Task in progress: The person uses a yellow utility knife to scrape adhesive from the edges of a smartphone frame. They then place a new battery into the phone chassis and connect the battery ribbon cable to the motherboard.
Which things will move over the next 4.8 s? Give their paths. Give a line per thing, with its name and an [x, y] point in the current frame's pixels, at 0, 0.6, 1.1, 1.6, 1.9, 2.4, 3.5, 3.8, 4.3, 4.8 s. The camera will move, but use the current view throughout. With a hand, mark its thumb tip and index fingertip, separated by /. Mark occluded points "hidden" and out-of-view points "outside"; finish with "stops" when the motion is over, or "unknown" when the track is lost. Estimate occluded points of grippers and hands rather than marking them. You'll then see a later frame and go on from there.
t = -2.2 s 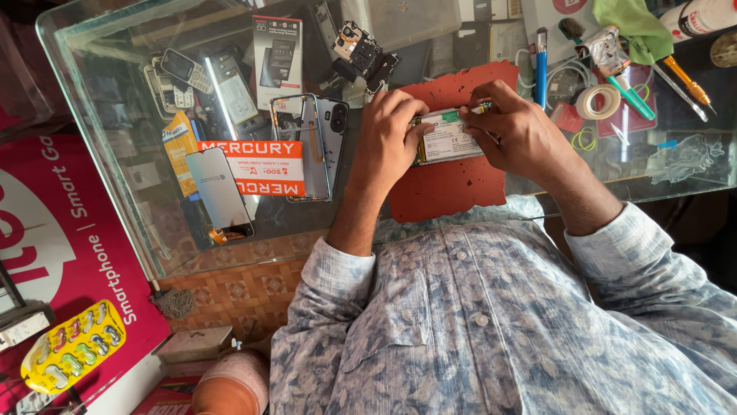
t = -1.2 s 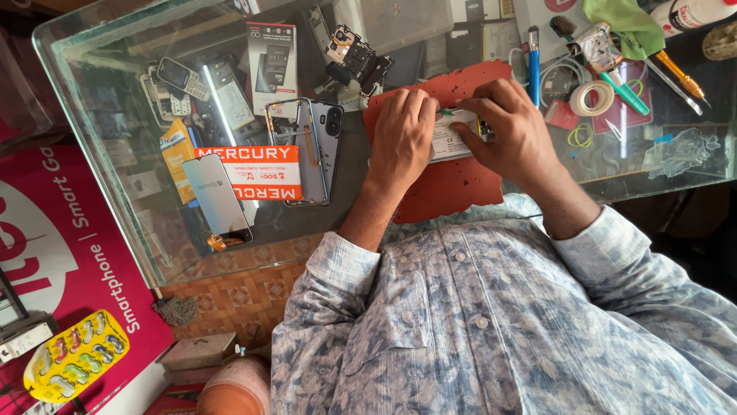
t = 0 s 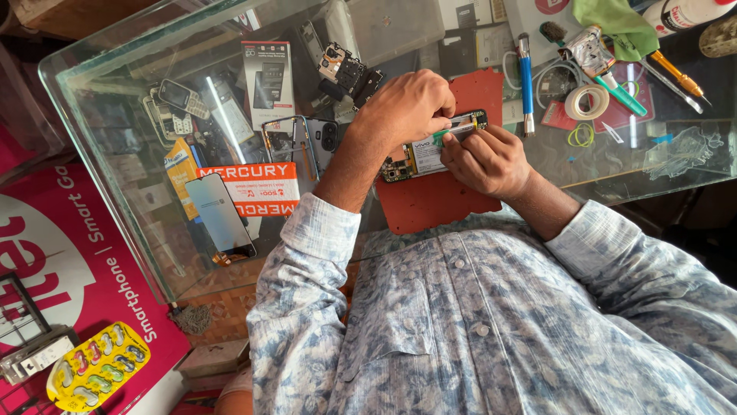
open smartphone chassis with battery: [433, 149] [433, 151] [433, 146] [426, 150] [431, 148] [446, 145] stops
left hand: [445, 122]/[439, 117] [440, 118]/[432, 119] [429, 107]/[436, 110] [396, 161]/[400, 147] [419, 186]/[417, 162] [421, 184]/[412, 164] stops
right hand: [447, 140]/[448, 138] [446, 143]/[448, 136] [445, 138]/[442, 127] [449, 147]/[443, 134] [448, 150]/[440, 140] [418, 133]/[427, 119] stops

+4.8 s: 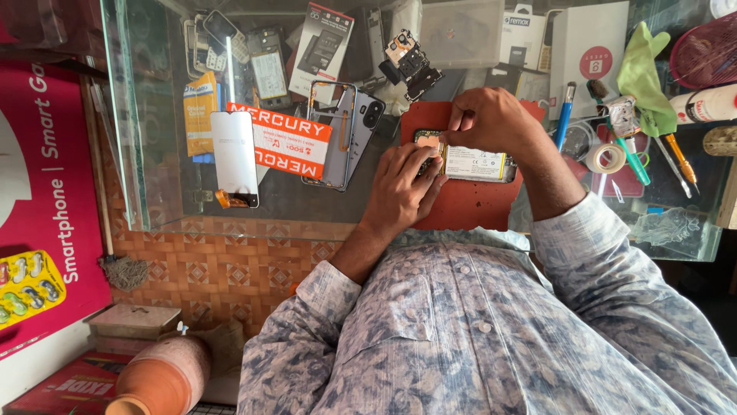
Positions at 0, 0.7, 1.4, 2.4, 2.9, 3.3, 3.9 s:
left hand: [443, 179]/[436, 162] [444, 178]/[437, 161] [420, 175]/[424, 153] [435, 176]/[427, 143] [356, 146]/[344, 142] [347, 146]/[340, 150] [346, 148]/[339, 151]
right hand: [446, 139]/[458, 128] [444, 139]/[458, 128] [443, 150]/[458, 126] [501, 118]/[502, 104] [559, 158]/[565, 166] [551, 156]/[557, 168] [527, 161]/[531, 165]

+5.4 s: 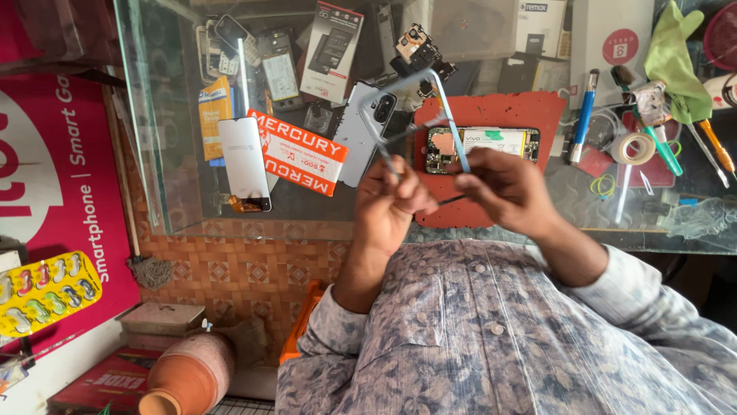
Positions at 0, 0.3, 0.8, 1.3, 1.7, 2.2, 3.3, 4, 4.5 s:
hollow silver-blue phone frame: [417, 141] [490, 182] [501, 198] [490, 205] stops
small black phone speaker module: [439, 75] [439, 75] [439, 75] [439, 75] [431, 73] [434, 80] [481, 138] [508, 172] [577, 149]
left hand: [393, 177]/[399, 170] [441, 187]/[436, 160] [447, 215]/[463, 202] [415, 219]/[440, 204] [410, 206]/[423, 188] [415, 188]/[422, 177] [377, 114]/[370, 111] [490, 187]/[489, 154] [496, 165]/[503, 133]
right hand: [460, 182]/[453, 167] [542, 207]/[539, 194] [512, 203]/[512, 184] [464, 112]/[468, 96] [442, 86]/[441, 69] [448, 83]/[448, 77] [496, 138]/[495, 135] [529, 175]/[529, 167] [570, 160]/[579, 144]

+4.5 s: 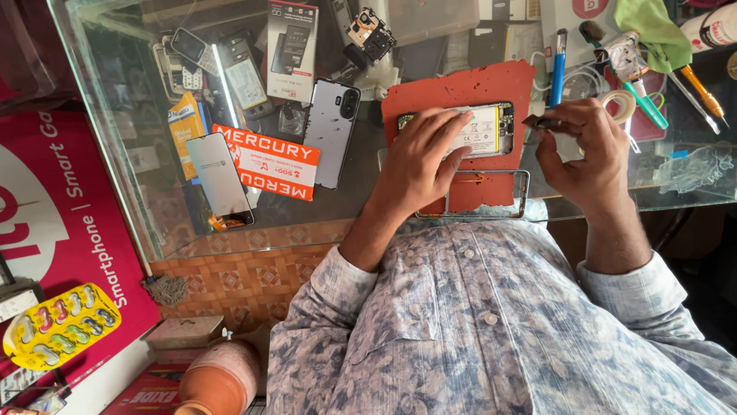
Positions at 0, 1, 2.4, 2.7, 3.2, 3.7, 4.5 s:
hollow silver-blue phone frame: [472, 194] [472, 194] [472, 194] [462, 188] [460, 170] [465, 162] [460, 162]
small black phone speaker module: [544, 123] [501, 124] [495, 120] stops
left hand: [467, 150]/[468, 116] [481, 156]/[482, 134] [389, 188]/[406, 183] [396, 207]/[409, 201] [408, 195]/[406, 187] [407, 182]/[403, 175] [409, 186]/[404, 179]
right hand: [541, 135]/[546, 117] [504, 153]/[504, 125] [539, 195]/[531, 180] [527, 211]/[515, 193] [492, 171]/[487, 157] [440, 157]/[433, 148] [443, 146]/[430, 142]

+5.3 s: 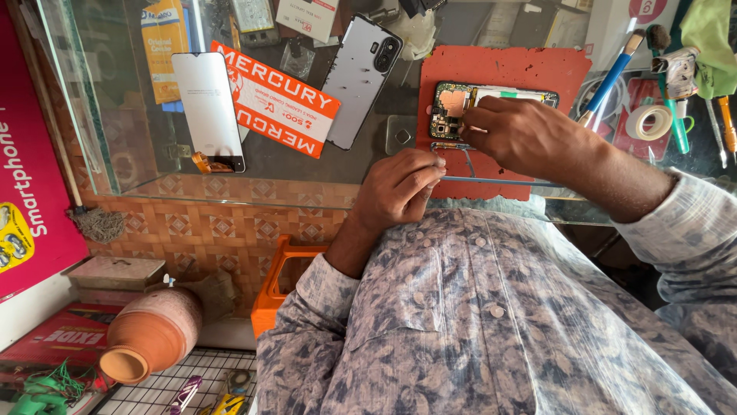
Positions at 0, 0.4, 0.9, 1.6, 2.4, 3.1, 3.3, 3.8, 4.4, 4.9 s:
open smartphone chassis with battery: [493, 113] [493, 113] [493, 113] [493, 113] [502, 128] [501, 117] [502, 113] [500, 109] stops
hollow silver-blue phone frame: [497, 165] [498, 166] [502, 148] [501, 122] [507, 115] [505, 90] [506, 87] [503, 82] stops
left hand: [437, 178]/[439, 170] [437, 179]/[439, 170] [433, 151]/[436, 142] [463, 135]/[445, 86] [452, 154]/[445, 100] [477, 139]/[464, 100] [470, 126]/[473, 109] [477, 124]/[474, 106] stops
right hand: [480, 141]/[466, 132] [479, 143]/[465, 133] [560, 128]/[558, 108] [496, 163]/[504, 102] [507, 161]/[518, 144] [510, 136]/[519, 120] [512, 133]/[521, 115] [516, 113]/[526, 104] [521, 108]/[525, 102] [518, 103]/[525, 99]

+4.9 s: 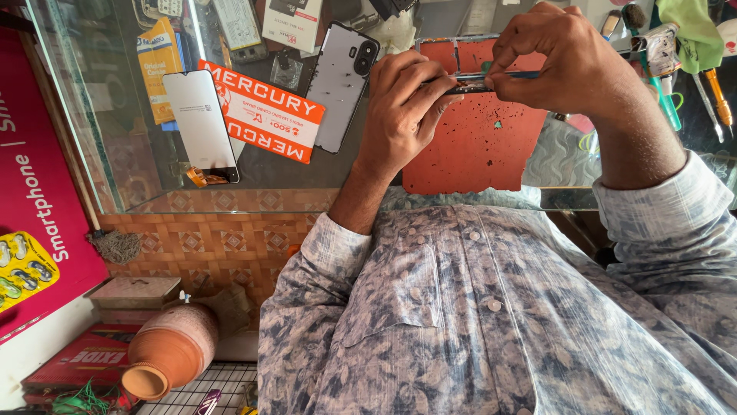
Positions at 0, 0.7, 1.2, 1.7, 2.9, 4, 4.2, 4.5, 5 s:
open smartphone chassis with battery: [479, 86] [482, 84] [484, 84] [484, 84] [486, 80] [502, 73] [500, 77] [486, 111] [478, 118]
hollow silver-blue phone frame: [481, 58] [484, 59] [486, 58] [486, 58] [485, 52] [491, 42] [491, 47] [484, 79] [480, 90]
left hand: [458, 100]/[450, 82] [458, 99]/[453, 82] [461, 99]/[454, 82] [464, 96]/[461, 61] [462, 87]/[453, 71] [460, 74]/[456, 66] [463, 84]/[457, 76] [450, 133]/[451, 129] [434, 149]/[443, 142]
right hand: [498, 80]/[504, 75] [500, 79]/[503, 74] [502, 79]/[504, 72] [500, 80]/[504, 74] [503, 79]/[505, 69] [554, 77]/[554, 60] [541, 85]/[547, 72] [519, 132]/[525, 127] [504, 150]/[521, 120]

